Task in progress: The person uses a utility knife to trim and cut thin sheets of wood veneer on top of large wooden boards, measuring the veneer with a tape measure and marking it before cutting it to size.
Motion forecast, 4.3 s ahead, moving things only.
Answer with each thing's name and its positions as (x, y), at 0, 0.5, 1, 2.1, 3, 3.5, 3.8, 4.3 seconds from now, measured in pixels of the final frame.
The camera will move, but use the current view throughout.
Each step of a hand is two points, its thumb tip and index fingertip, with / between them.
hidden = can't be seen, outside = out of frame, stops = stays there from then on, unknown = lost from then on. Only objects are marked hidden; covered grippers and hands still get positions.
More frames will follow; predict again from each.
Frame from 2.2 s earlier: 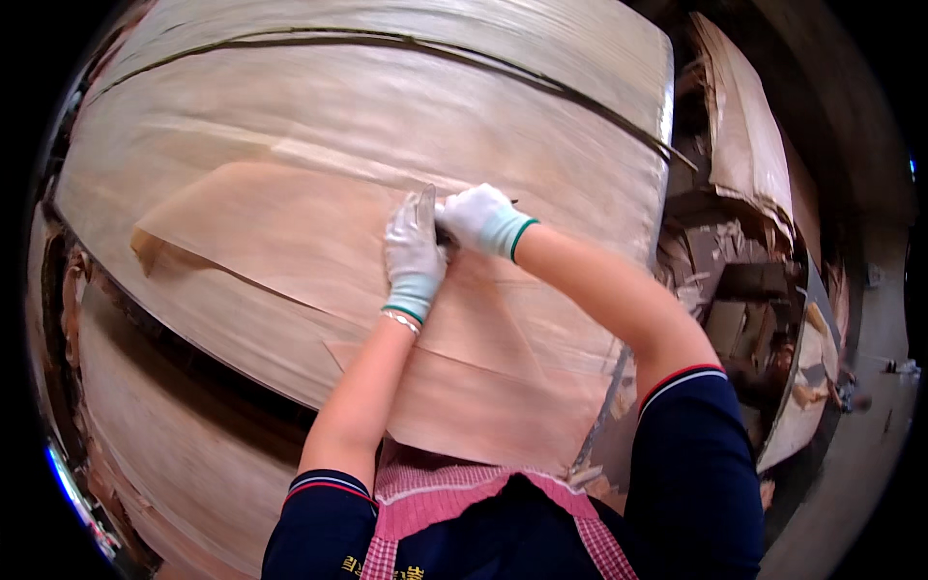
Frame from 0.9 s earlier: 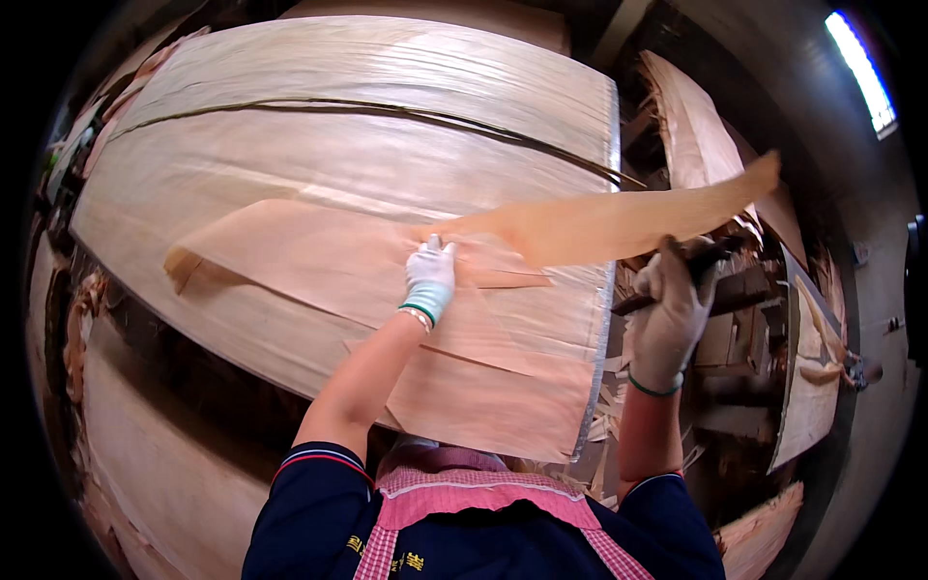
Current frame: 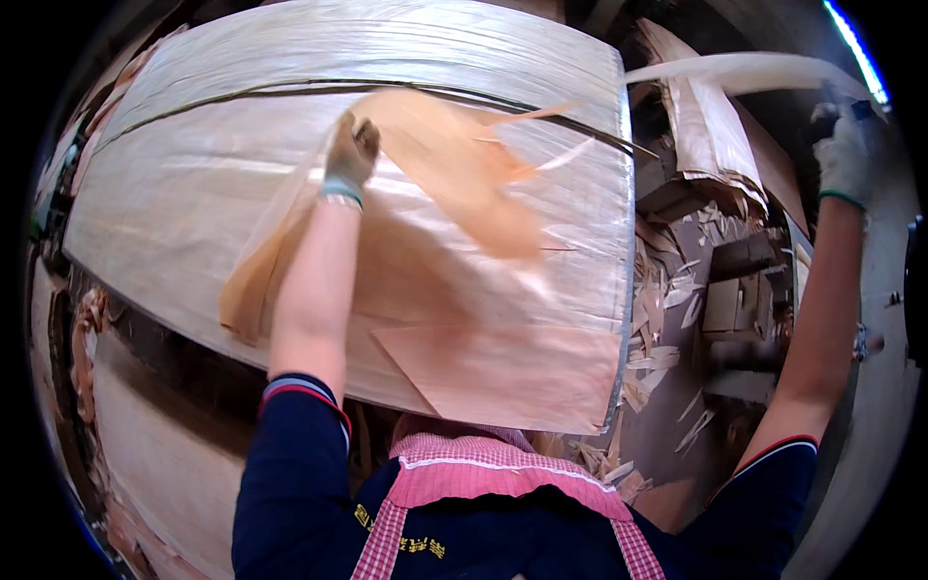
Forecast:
dark utility knife: (844, 116) (700, 265) (711, 399) hidden hidden (699, 140) (698, 147) (678, 155)
wide curved veneer piece: (384, 138) (349, 52) (386, 68) stops
long narrow veneer strip: (740, 70) (545, 148) stops
white tape strip: hidden hidden hidden hidden (699, 115) (702, 145) (699, 155) (677, 168)
left hand: (342, 116)/(353, 117) (358, 112)/(368, 115) (691, 368)/(687, 359) (639, 248)/(638, 249) (706, 165)/(699, 168) (713, 152)/(700, 146) (704, 155)/(697, 153) (676, 169)/(670, 169)
right hand: (827, 84)/(829, 95) (702, 243)/(690, 251) (716, 381)/(705, 386) (669, 254)/(664, 257) (709, 152)/(700, 143) (705, 145)/(702, 150) (702, 153)/(702, 159) (680, 161)/(680, 169)

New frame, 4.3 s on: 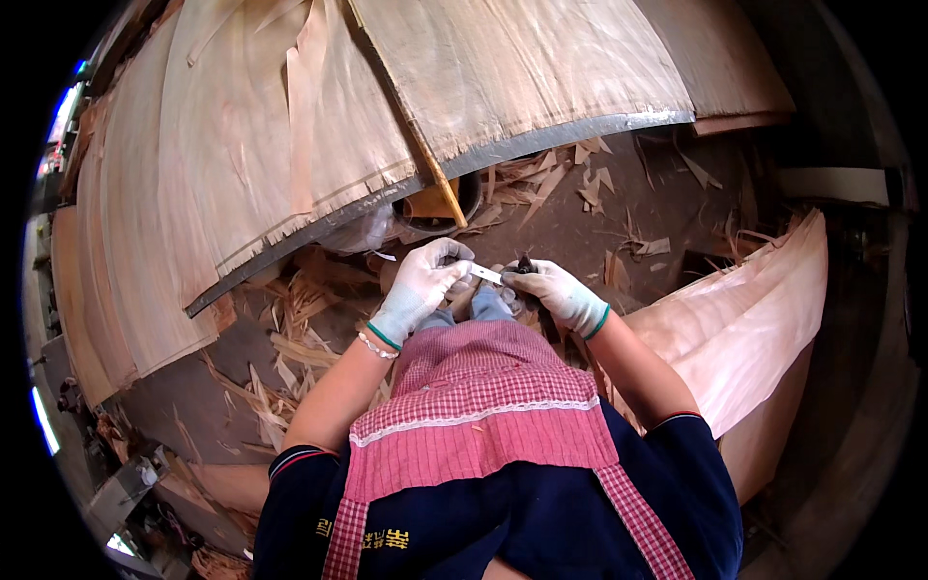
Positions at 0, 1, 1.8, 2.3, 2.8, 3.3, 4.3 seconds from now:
dark utility knife: (523, 268) (519, 240) (505, 278) (595, 202) (484, 203) (439, 200) (307, 198)
white tape strip: (486, 273) (494, 268) (487, 280) (526, 197) (309, 321) (185, 412) hidden
left hand: (467, 265)/(470, 259) (489, 249)/(488, 219) (476, 275)/(477, 272) (434, 200)/(437, 201) (397, 220)/(396, 223) (212, 402)/(216, 406) (262, 213)/(256, 206)
right hand: (509, 275)/(500, 283) (508, 253)/(501, 244) (495, 288)/(488, 274) (584, 198)/(585, 191) (469, 203)/(474, 195) (377, 288)/(368, 277) (302, 206)/(301, 197)

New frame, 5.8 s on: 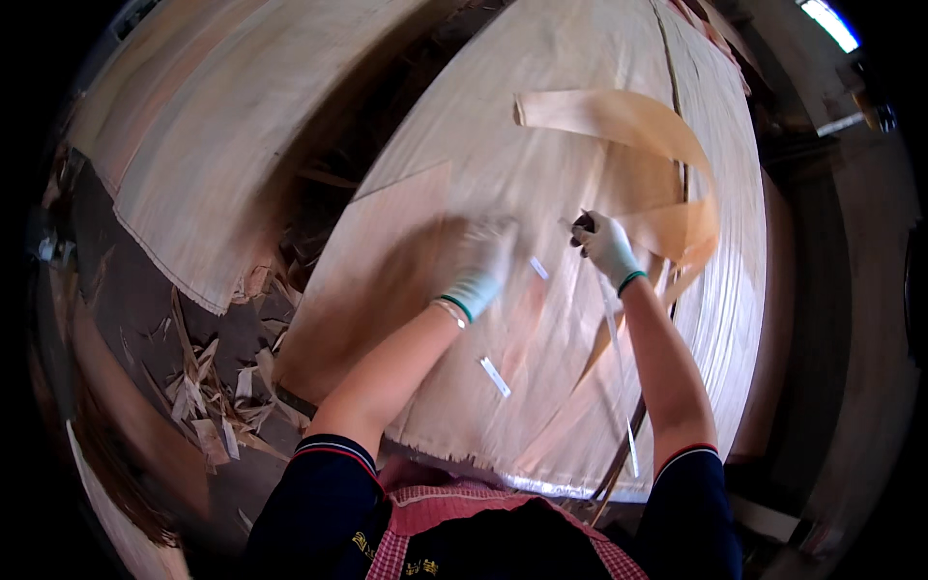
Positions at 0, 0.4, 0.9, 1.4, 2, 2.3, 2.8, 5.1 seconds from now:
dark utility knife: (584, 225) (477, 155) (420, 177) (461, 241) (437, 441) (439, 428) (443, 420) (459, 404)
white tape strip: (609, 312) (553, 283) (476, 246) (500, 298) (502, 471) (395, 419) (461, 464) hidden
left hand: (509, 244)/(507, 227) (445, 176)/(453, 156) (379, 192)/(378, 166) (432, 259)/(442, 232) (396, 440)/(398, 434) (304, 367)/(299, 369) (390, 402)/(356, 378) (300, 363)/(299, 353)
right hand: (569, 225)/(572, 229) (465, 165)/(477, 174) (410, 187)/(418, 191) (453, 255)/(467, 262) (430, 445)/(433, 431) (426, 437)/(431, 431) (434, 424)/(437, 413) (416, 370)/(431, 380)

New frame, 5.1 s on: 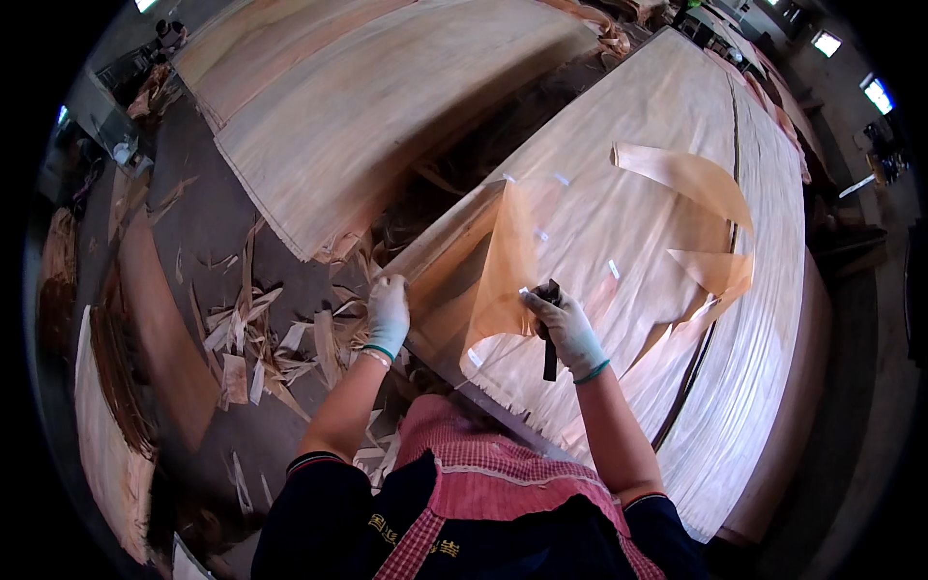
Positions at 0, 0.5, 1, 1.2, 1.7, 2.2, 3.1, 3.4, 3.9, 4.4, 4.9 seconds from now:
dark utility knife: (550, 331) (536, 333) outside outside hidden hidden hidden hidden (819, 364) hidden hidden
white tape strip: hidden (504, 370) outside outside outside hidden hidden hidden hidden hidden hidden
large pale veneer sheet: (645, 217) (645, 217) (645, 217) (645, 217) (645, 217) (645, 217) (645, 217) (645, 217) (797, 249) (786, 224) (776, 213)
angular veneer offcut: (442, 283) (275, 339) hidden hidden hidden hidden hidden hidden hidden hidden hidden
left hand: (403, 293)/(405, 284) (232, 351)/(221, 339) (539, 360)/(552, 340) (611, 465)/(623, 453) (652, 492)/(660, 483) (725, 484)/(732, 476) (766, 437)/(771, 422) (779, 387)/(785, 365) (779, 370)/(775, 368) (778, 333)/(780, 321) (791, 336)/(790, 331)
right hand: (527, 293)/(533, 307) (503, 308)/(499, 310) outside unknown

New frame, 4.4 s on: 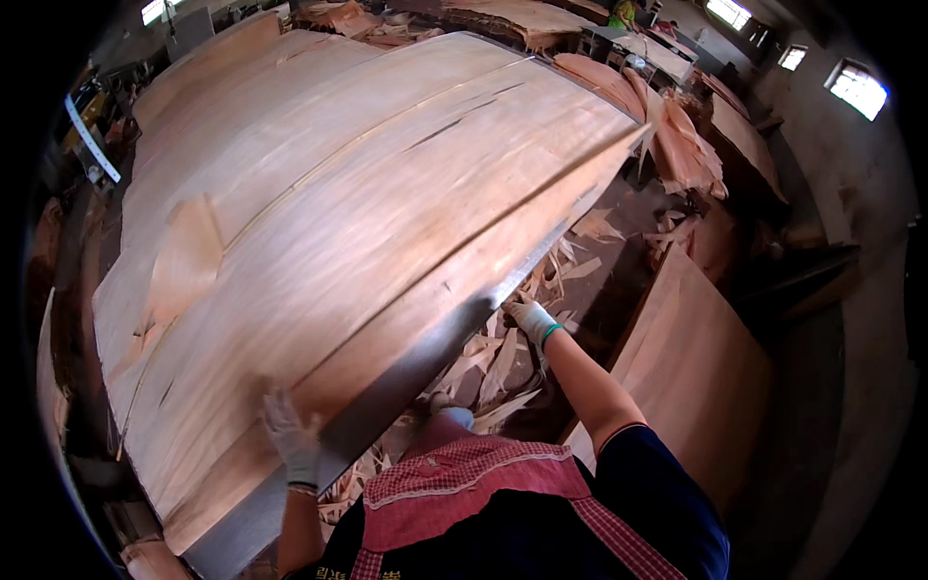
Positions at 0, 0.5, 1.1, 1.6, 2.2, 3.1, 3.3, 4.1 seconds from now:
dark utility knife: hidden hidden (551, 291) (562, 307) hidden hidden hidden hidden
wide curved veneer piece: (186, 254) (186, 254) (186, 254) (186, 254) (186, 254) (201, 304) (177, 292) (435, 80)
large pale veneer sheet: (341, 232) (365, 236) (310, 295) (369, 228) (403, 212) stops
left hand: (303, 419)/(275, 398) (366, 440)/(360, 430) (382, 424)/(380, 424) (378, 457)/(379, 448) (438, 467)/(442, 469) (210, 333)/(213, 328) (172, 316)/(169, 310) (459, 103)/(456, 100)
right hand: (495, 302)/(497, 302) (536, 243)/(534, 252) (543, 248)/(539, 254) (553, 271)/(557, 272) (580, 322)/(573, 324) (545, 317)/(544, 320) (551, 322)/(543, 322) (616, 311)/(613, 315)

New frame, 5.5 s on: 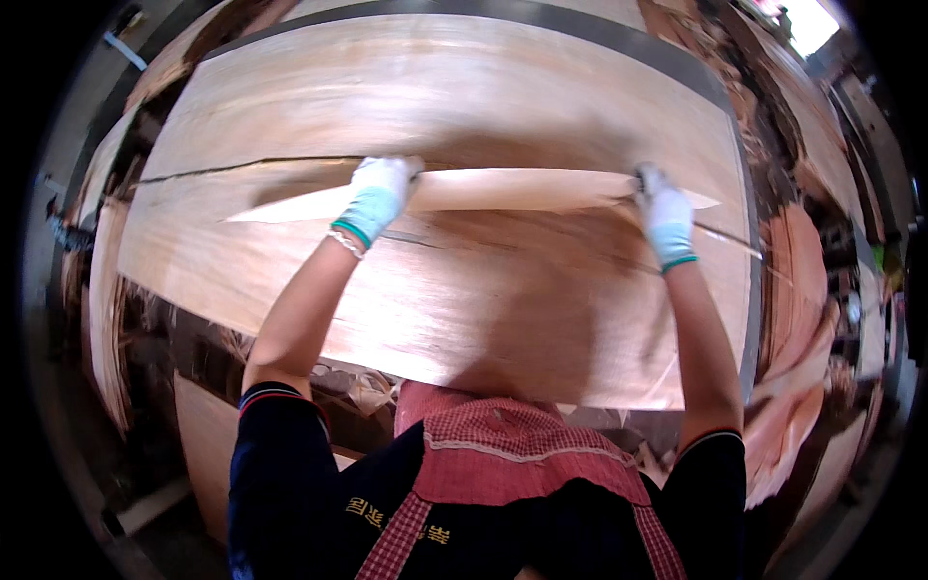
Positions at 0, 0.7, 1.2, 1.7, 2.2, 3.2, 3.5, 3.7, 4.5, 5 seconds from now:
dark utility knife: (639, 188) (695, 292) (694, 311) (800, 235) (591, 247) (345, 231) (451, 260) (479, 264) (636, 303) (413, 199)
wide curved veneer piece: (500, 188) (606, 231) (639, 233) (618, 236) (512, 223) (318, 225) (319, 213) (437, 200) (538, 199) (357, 212)
left hand: (409, 180)/(410, 180) (509, 257)/(516, 251) (504, 259)/(508, 254) (506, 264)/(509, 258) (538, 262)/(535, 260) (329, 233)/(319, 217) (322, 237)/(316, 220) (425, 234)/(419, 207) (479, 239)/(474, 213) (345, 232)/(320, 214)
right hand: (634, 190)/(638, 175) (696, 288)/(704, 276) (681, 314)/(693, 299) (792, 231)/(805, 220) (586, 254)/(593, 250) (355, 237)/(361, 235) (450, 263)/(455, 259) (507, 273)/(508, 268) (639, 300)/(636, 279) (422, 202)/(423, 200)

